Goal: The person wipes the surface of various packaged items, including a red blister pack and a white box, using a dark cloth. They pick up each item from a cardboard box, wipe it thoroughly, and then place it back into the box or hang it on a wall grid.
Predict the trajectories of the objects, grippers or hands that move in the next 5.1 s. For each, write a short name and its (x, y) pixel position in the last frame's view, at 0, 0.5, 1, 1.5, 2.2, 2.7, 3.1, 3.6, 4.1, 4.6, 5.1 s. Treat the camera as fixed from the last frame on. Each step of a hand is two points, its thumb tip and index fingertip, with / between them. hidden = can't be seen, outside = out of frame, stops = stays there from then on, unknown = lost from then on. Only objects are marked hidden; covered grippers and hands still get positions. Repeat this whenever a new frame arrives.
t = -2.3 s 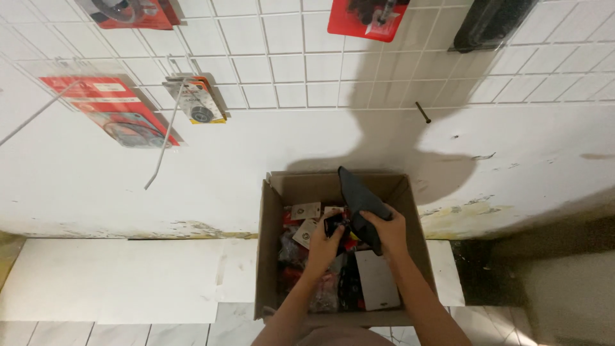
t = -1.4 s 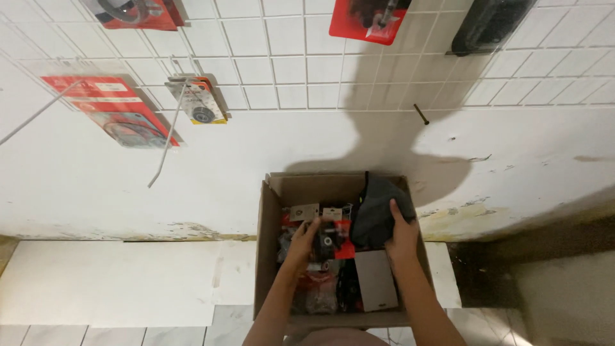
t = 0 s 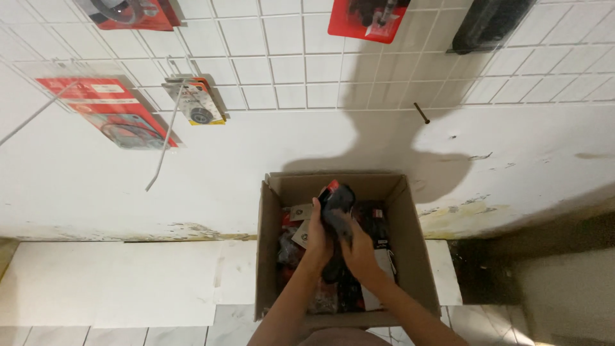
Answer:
dark grey cloth with yellow underside: (338, 211) (344, 204) (337, 205) (335, 208) (333, 211) (346, 217) (348, 220) (348, 212) (345, 217) (338, 225) (341, 215)
red and black blister pack with white back: (330, 200) (335, 212) (330, 215) hidden hidden (335, 219) (336, 220) (328, 212) (327, 204) (326, 204) (333, 208)
left hand: (307, 194)/(329, 196) (318, 196)/(332, 204) (313, 194)/(325, 201) (316, 204)/(331, 206) (312, 200)/(319, 208) (318, 206)/(324, 205) (326, 203)/(330, 196) (307, 186)/(328, 199) (300, 190)/(318, 191) (300, 201)/(319, 189) (314, 202)/(331, 190)
right hand: (345, 233)/(346, 215) (342, 210)/(346, 195) (338, 218)/(339, 202) (333, 219)/(337, 204) (331, 224)/(334, 207) (345, 211)/(348, 200) (352, 210)/(354, 200) (358, 223)/(347, 200) (350, 243)/(340, 220) (345, 254)/(332, 230) (350, 239)/(335, 218)

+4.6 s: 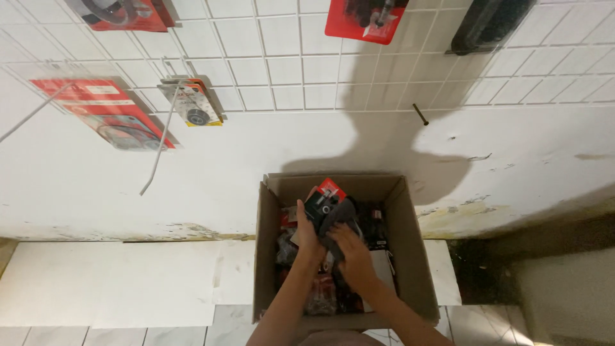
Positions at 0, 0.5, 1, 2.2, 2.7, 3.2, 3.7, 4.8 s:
dark grey cloth with yellow underside: (337, 225) (341, 215) (336, 229) (344, 202) (341, 209) (334, 219) (337, 217) (366, 213)
red and black blister pack with white back: (326, 204) (333, 208) (330, 208) (331, 198) (329, 204) (332, 202) (339, 208) (329, 211)
left hand: (299, 201)/(319, 188) (313, 202)/(331, 190) (310, 205)/(325, 192) (307, 201)/(327, 191) (314, 202)/(328, 189) (314, 203)/(332, 188) (304, 201)/(329, 198) (315, 199)/(320, 205)
right hand: (345, 254)/(332, 230) (349, 238)/(334, 218) (341, 243)/(329, 223) (348, 221)/(348, 202) (343, 233)/(335, 213) (332, 244)/(325, 219) (336, 230)/(329, 212) (366, 230)/(353, 213)

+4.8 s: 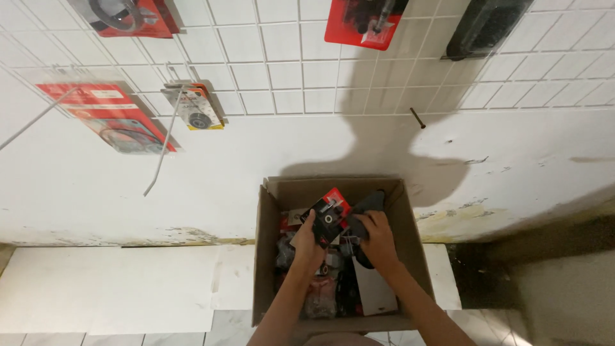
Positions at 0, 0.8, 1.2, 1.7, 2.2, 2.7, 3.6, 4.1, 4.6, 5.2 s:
dark grey cloth with yellow underside: (364, 217) (356, 229) (351, 235) (368, 229) (345, 215) (341, 220) (355, 228) (351, 212) (345, 207) (337, 266)
red and black blister pack with white back: (328, 216) (334, 225) (324, 216) (324, 218) (332, 232) (328, 232) (333, 229) (329, 227) (326, 221) (335, 208)
left hand: (313, 204)/(318, 210) (321, 212)/(315, 220) (314, 200)/(306, 217) (307, 208)/(314, 208) (318, 213)/(318, 210) (315, 212)/(332, 212) (314, 211)/(326, 217) (314, 207)/(319, 216) (312, 212)/(321, 212) (299, 207)/(321, 213)
right hand: (365, 235)/(352, 217) (358, 219)/(355, 206) (355, 225)/(349, 212) (370, 208)/(378, 201) (350, 227)/(341, 208) (343, 235)/(329, 218) (359, 222)/(346, 206) (355, 235)/(337, 216) (352, 236)/(332, 223) (349, 254)/(342, 233)

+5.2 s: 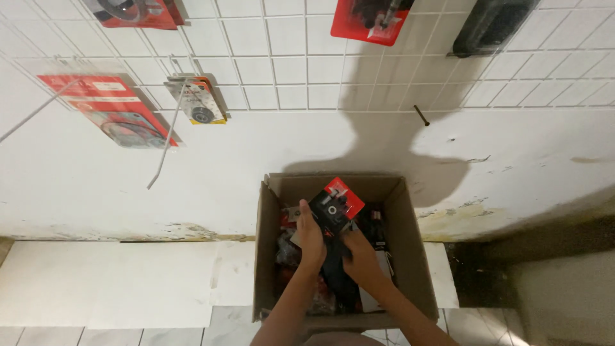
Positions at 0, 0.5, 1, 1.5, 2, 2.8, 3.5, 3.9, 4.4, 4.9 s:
dark grey cloth with yellow underside: (336, 264) (367, 236) (364, 223) (343, 217) (344, 211) (332, 216) (327, 221) (339, 213) (335, 222) (352, 183)
red and black blister pack with white back: (335, 207) (342, 215) (327, 205) (327, 201) (334, 219) (327, 208) (316, 205) (321, 214) (320, 212) (335, 201)
left hand: (300, 205)/(321, 212) (307, 203)/(319, 203) (314, 209)/(328, 204) (318, 208)/(337, 211) (328, 216)/(342, 212) (317, 204)/(332, 202) (303, 195)/(328, 203) (312, 188)/(329, 203) (309, 190)/(326, 200) (339, 168)/(336, 169)
right hand: (348, 253)/(341, 232) (358, 222)/(370, 216) (367, 217)/(380, 203) (336, 239)/(335, 206) (342, 222)/(347, 197) (336, 230)/(329, 201) (330, 254)/(319, 231) (339, 234)/(335, 211) (337, 245)/(330, 214) (358, 213)/(345, 176)

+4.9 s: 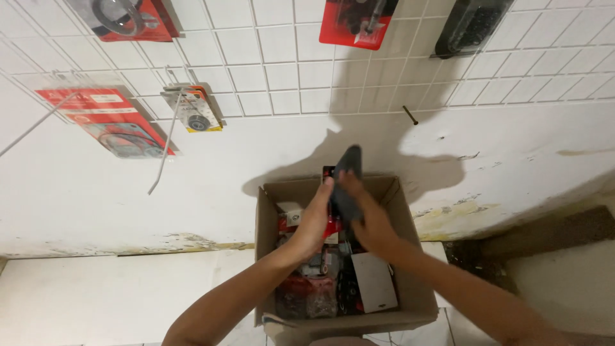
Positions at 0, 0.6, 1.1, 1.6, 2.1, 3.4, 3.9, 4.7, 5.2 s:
dark grey cloth with yellow underside: (346, 185) (348, 190) (360, 216) (351, 201) (340, 199) (356, 186) (322, 215) (326, 205) (343, 183)
red and black blister pack with white back: (331, 202) (328, 195) (324, 197) (336, 215) (330, 202) (344, 211) (327, 188) (335, 194) (331, 207)
left hand: (332, 170)/(330, 171) (317, 173)/(347, 180) (313, 185)/(308, 180) (326, 202)/(343, 187) (325, 196)/(339, 184) (338, 201)/(344, 181) (308, 191)/(319, 171) (312, 192)/(332, 179) (320, 186)/(331, 185)
right hand: (354, 213)/(339, 177) (354, 214)/(339, 189) (356, 213)/(355, 204) (351, 222)/(346, 196) (340, 220)/(351, 184) (343, 198)/(361, 167) (332, 225)/(325, 196) (338, 216)/(328, 190) (345, 205)/(343, 173)

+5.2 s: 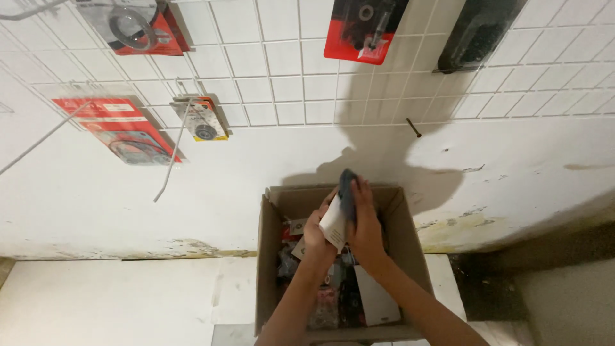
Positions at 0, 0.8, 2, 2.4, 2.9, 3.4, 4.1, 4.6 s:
dark grey cloth with yellow underside: (348, 196) (328, 217) (339, 198) (350, 189) (329, 230) (354, 253) (344, 206) (356, 200)
red and black blister pack with white back: (335, 219) (338, 199) (328, 212) (335, 214) (331, 197) (344, 208) (340, 210) (340, 215)
left hand: (324, 198)/(336, 197) (318, 196)/(330, 187) (311, 194)/(328, 187) (318, 199)/(330, 188) (312, 189)/(323, 177) (339, 209)/(345, 185) (339, 221)/(331, 197) (342, 222)/(333, 191)
right hand: (350, 218)/(348, 186) (339, 229)/(334, 197) (350, 221)/(334, 190) (349, 215)/(342, 182) (339, 243)/(315, 217) (349, 223)/(356, 212) (354, 224)/(337, 192) (356, 217)/(341, 192)

